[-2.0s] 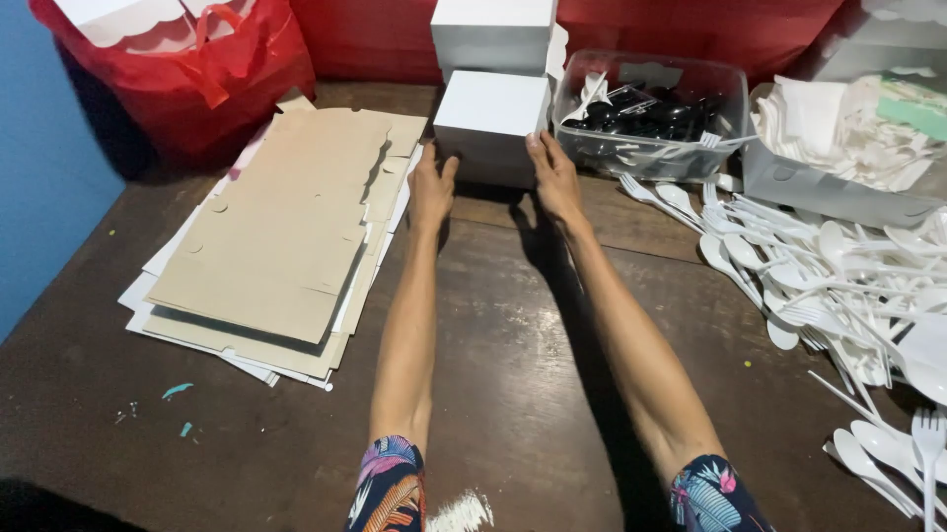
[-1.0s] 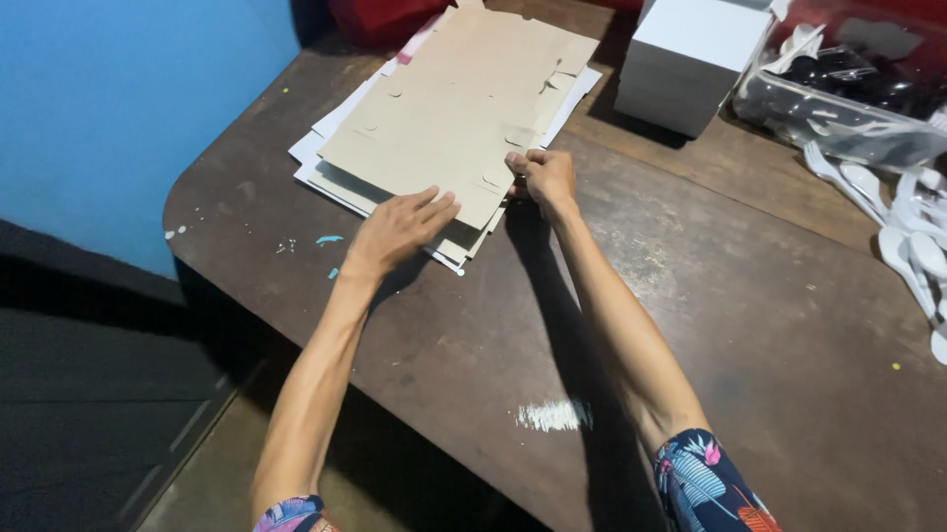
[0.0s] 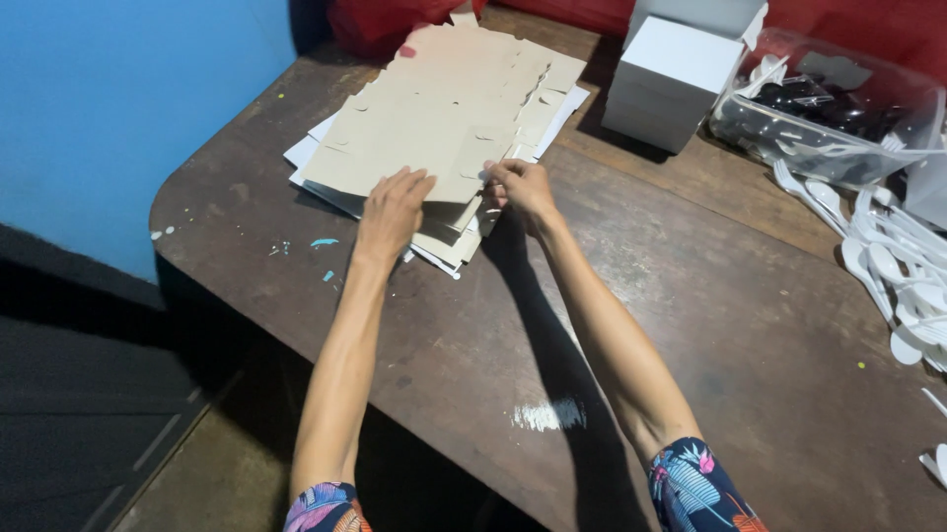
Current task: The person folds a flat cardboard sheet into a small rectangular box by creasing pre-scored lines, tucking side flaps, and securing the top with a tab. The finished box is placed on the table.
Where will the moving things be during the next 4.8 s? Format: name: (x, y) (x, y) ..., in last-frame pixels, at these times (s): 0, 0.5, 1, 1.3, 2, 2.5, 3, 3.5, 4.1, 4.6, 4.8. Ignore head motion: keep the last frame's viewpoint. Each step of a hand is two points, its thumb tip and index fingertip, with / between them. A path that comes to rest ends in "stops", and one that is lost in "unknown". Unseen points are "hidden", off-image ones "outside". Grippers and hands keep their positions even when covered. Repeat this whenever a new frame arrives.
scalloped cardboard box blank: (426, 118) (426, 112) (414, 105) (428, 113) (423, 116) (421, 119) (404, 111) (509, 202) (692, 307) (727, 326) (730, 344)
flat beige cardboard sheet: hidden hidden (485, 124) (467, 176) (464, 194) (495, 157) (482, 159) (439, 120) stops
left hand: (415, 210)/(435, 183) (394, 175)/(417, 155) (371, 182)/(402, 152) (409, 183)/(438, 166) (408, 191)/(438, 178) (395, 213)/(417, 188) (361, 191)/(400, 155) (516, 307)/(537, 292) (631, 414)/(675, 398) (692, 477)/(702, 406) (729, 443)/(743, 364)
right hand: (484, 166)/(489, 169) (477, 176)/(481, 175) (455, 118)/(452, 138) (458, 191)/(460, 156) (462, 185)/(462, 163) (462, 191)/(463, 180) (519, 141)/(557, 132) (568, 189)/(567, 183) (755, 341)/(774, 316) (771, 374)/(806, 336) (706, 413)/(733, 351)

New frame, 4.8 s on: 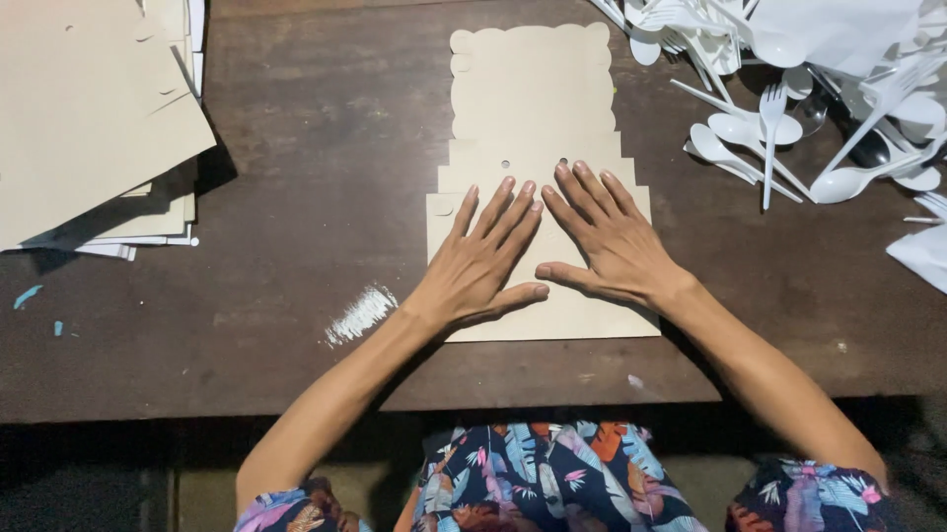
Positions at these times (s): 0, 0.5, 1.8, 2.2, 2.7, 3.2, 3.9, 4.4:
scalloped cardboard box blank: (536, 185) (541, 174) (539, 167) (542, 164) stops
left hand: (555, 294)/(545, 205) (502, 343)/(518, 239) (516, 250)/(531, 206) (541, 252)/(549, 193) (504, 269)/(515, 205) (531, 263)/(500, 180) (535, 265)/(523, 189) (483, 272)/(466, 186)
right hand: (535, 270)/(541, 190) (545, 264)/(548, 180) (585, 247)/(585, 215) (542, 259)/(544, 194) (540, 259)/(542, 192) (527, 255)/(538, 194) (616, 258)/(619, 192) (629, 257)/(626, 194)

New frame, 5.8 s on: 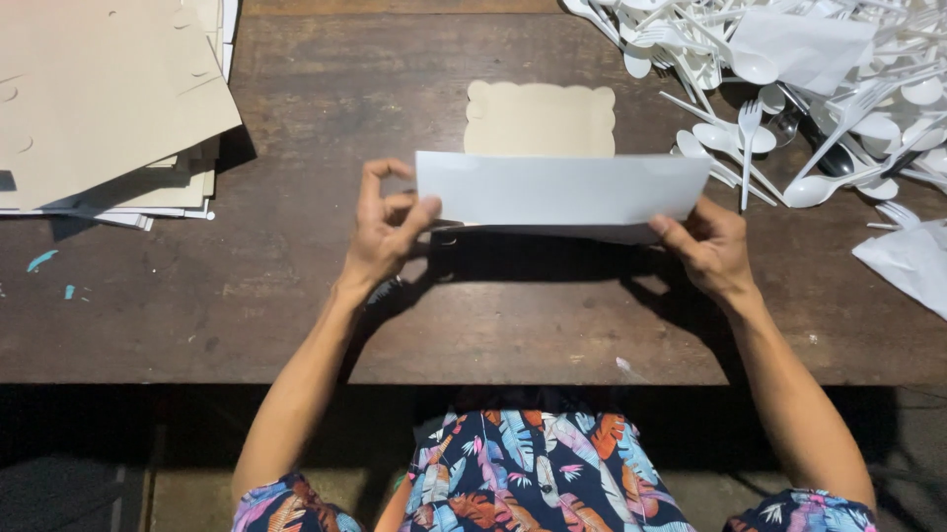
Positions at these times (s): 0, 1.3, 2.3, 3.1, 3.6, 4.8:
scalloped cardboard box blank: (545, 180) (541, 188) (541, 191) (541, 191) (545, 194) (549, 249)
left hand: (442, 207)/(413, 178) (513, 251)/(509, 185) (495, 310)/(508, 255) (473, 300)/(490, 257) (487, 272)/(482, 235) (469, 381)/(483, 301)
right hand: (652, 218)/(654, 212) (516, 252)/(518, 189) (595, 260)/(601, 187) (577, 319)/(568, 259) (627, 271)/(629, 253) (631, 356)/(617, 283)

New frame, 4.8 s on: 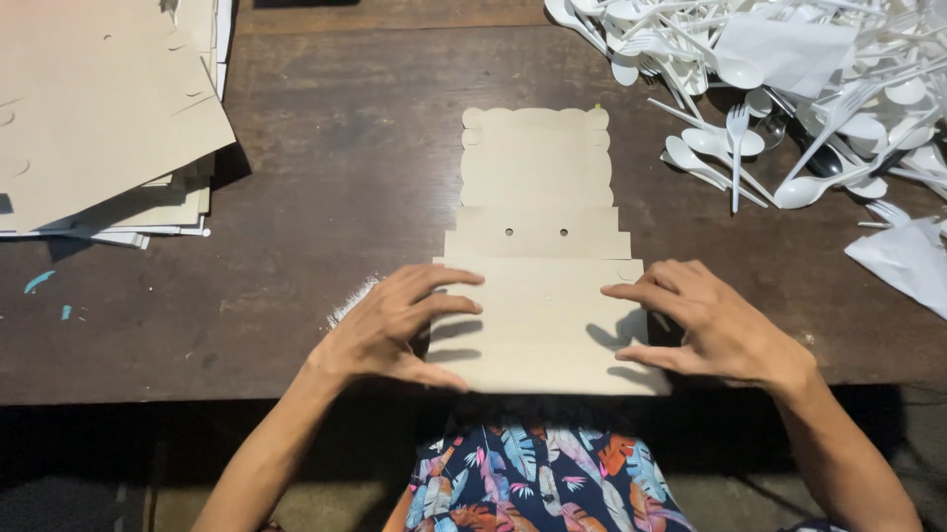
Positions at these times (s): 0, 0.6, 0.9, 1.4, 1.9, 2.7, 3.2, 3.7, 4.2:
scalloped cardboard box blank: (539, 259) (538, 252) (541, 248) (549, 249) (545, 276) stops
left hand: (463, 393)/(474, 313) (522, 135)/(507, 82) (517, 112)/(514, 101) (527, 224)/(531, 211) (522, 359)/(530, 344) (558, 297)/(533, 217) (531, 299)/(500, 215) (536, 293)/(521, 213) (504, 318)/(483, 216)
right hand: (625, 363)/(608, 290) (560, 344)/(556, 286) (563, 338)/(557, 281) (580, 302)/(592, 282) (669, 251)/(651, 263) (531, 277)/(540, 216) (541, 283)/(572, 210) (523, 269)/(539, 210) (512, 274)/(524, 213)

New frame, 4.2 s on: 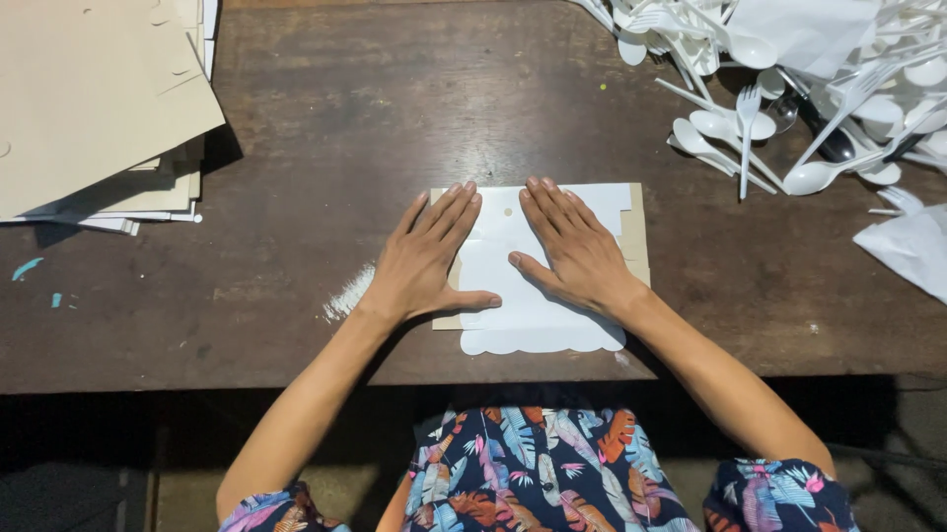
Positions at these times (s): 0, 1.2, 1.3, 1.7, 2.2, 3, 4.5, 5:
scalloped cardboard box blank: (539, 265) (534, 263) (534, 264) (536, 264) (537, 252) (531, 240) (529, 238) (536, 236)
left hand: (501, 303)/(480, 198) (494, 325)/(482, 201) (486, 341)/(486, 203) (497, 361)/(513, 264) (491, 271)/(504, 228) (512, 237)/(512, 187) (500, 222)/(474, 148) (524, 208)/(486, 140)
right hand: (509, 259)/(522, 196) (575, 266)/(588, 198) (581, 297)/(588, 207) (586, 364)/(565, 261) (612, 294)/(609, 207) (614, 155)/(606, 129) (474, 197)/(490, 148) (566, 188)/(591, 142)

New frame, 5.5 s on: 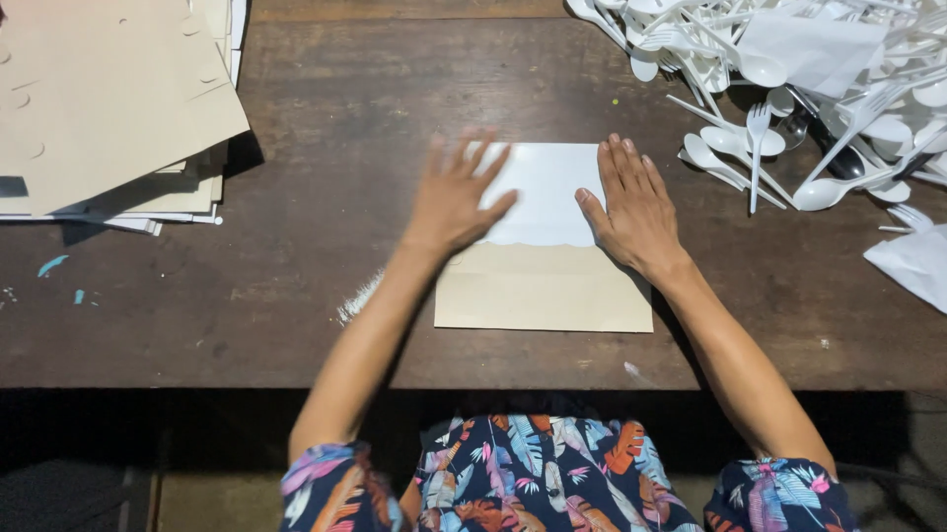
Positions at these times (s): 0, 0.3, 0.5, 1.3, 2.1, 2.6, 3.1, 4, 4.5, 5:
scalloped cardboard box blank: (543, 238) (542, 240) (538, 238) (537, 250) (535, 264) stops
left hand: (518, 194)/(509, 147) (516, 200)/(496, 141) (539, 224)/(528, 159) (510, 244)/(517, 194) (517, 153)/(522, 114) (547, 187)/(534, 136) (512, 188)/(495, 130) (587, 184)/(582, 134) (503, 182)/(445, 123) (500, 183)/(455, 126)
right hand: (579, 193)/(603, 150) (575, 196)/(599, 153) (534, 195)/(544, 146) (578, 251)/(574, 191) (568, 146)/(607, 127) (542, 159)/(551, 123) (489, 166)/(498, 128) (582, 166)/(602, 126) (576, 164)/(600, 122) (509, 162)/(519, 129)

